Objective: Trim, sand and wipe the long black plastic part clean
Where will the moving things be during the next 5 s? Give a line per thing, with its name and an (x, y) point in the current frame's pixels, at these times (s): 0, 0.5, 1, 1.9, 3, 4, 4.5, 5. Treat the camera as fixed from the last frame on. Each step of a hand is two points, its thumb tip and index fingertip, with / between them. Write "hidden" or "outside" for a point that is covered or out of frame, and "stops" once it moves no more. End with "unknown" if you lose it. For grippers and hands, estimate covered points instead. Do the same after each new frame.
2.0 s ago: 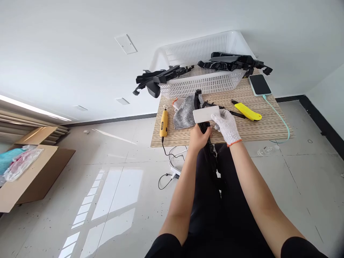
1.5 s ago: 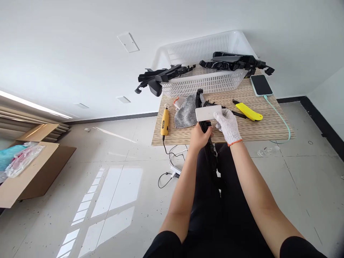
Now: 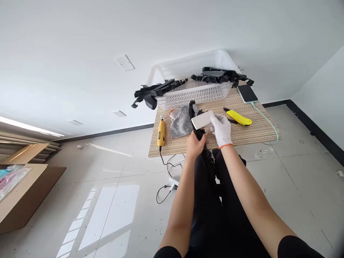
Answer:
long black plastic part: (204, 152) (204, 152) (204, 152) (204, 152) (208, 149) (204, 165) (204, 165) (204, 168)
white and green sanding block: (203, 120) (202, 118) (204, 114) (197, 123) (205, 112) (195, 125) stops
right hand: (207, 116)/(209, 117) (207, 115)/(209, 116) (204, 117)/(205, 119) (205, 120)/(205, 118) (209, 112)/(210, 114) (201, 120)/(203, 119) stops

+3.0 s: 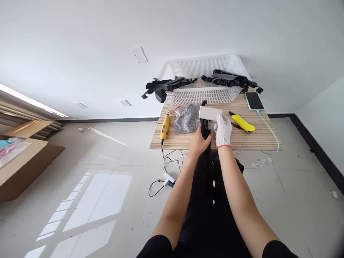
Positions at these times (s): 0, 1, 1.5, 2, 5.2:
long black plastic part: (207, 150) (202, 165) (202, 165) (202, 167) (200, 179)
white and green sanding block: (211, 113) (199, 125) (199, 125) (198, 124) hidden
right hand: (215, 114)/(215, 116) (205, 121)/(208, 120) stops

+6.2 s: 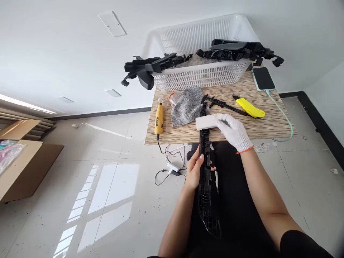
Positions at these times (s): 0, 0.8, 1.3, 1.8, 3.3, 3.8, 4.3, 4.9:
long black plastic part: (205, 171) (206, 166) (206, 163) (206, 166) stops
white and green sanding block: (212, 117) (215, 114) (212, 113) (209, 112) (208, 113) (213, 108) (211, 112) (207, 122)

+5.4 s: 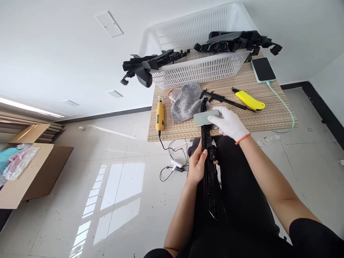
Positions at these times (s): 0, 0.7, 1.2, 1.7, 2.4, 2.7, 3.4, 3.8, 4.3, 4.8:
long black plastic part: (208, 159) (208, 159) (207, 158) (207, 157) (204, 125) (204, 108) (208, 74) (210, 75) (206, 74) (197, 79)
white and green sanding block: (207, 118) (202, 114) (209, 108) (217, 97) (222, 117) (199, 113) (214, 69) (217, 72) (209, 79) (198, 88)
left hand: (206, 149)/(202, 138) (207, 148)/(203, 137) (207, 149)/(203, 137) (207, 149)/(203, 138) (207, 132)/(201, 117) (206, 110)/(205, 107) (207, 113)/(205, 110) (206, 115)/(204, 113) (210, 111)/(204, 111) (208, 108)/(204, 112)
right hand: (211, 115)/(213, 108) (210, 111)/(210, 109) (210, 106)/(214, 110) (217, 98)/(217, 99) (224, 127)/(225, 111) (206, 122)/(201, 112) (217, 82)/(216, 70) (219, 77)/(223, 75) (216, 74)/(223, 64) (206, 83)/(210, 77)

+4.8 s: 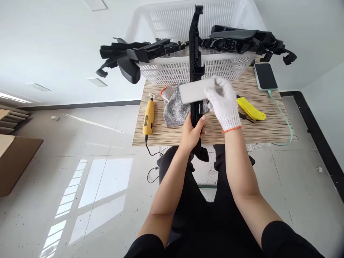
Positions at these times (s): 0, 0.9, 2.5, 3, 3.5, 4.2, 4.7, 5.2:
long black plastic part: (196, 80) (201, 79) (201, 80) (203, 82) (205, 82) (203, 80) (199, 79) (200, 80)
right hand: (207, 86)/(211, 79) (214, 81)/(217, 86) (212, 88)/(218, 97) (213, 86)/(220, 96) (219, 81)/(223, 95) unknown

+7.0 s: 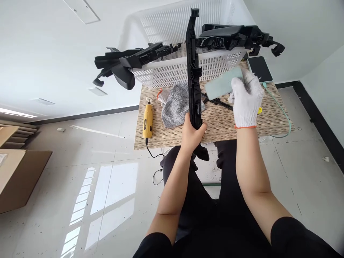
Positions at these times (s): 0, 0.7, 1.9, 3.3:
long black plastic part: (194, 82) (189, 83) (192, 84) (181, 91)
white and green sanding block: (224, 83) (216, 106) (218, 105) (225, 104)
left hand: (206, 122)/(198, 120) (204, 122)/(197, 119) (204, 123)/(197, 120) (204, 123)/(193, 115)
right hand: (231, 79)/(231, 69) (218, 111)/(218, 102) (222, 105)/(222, 97) (241, 98)/(235, 113)

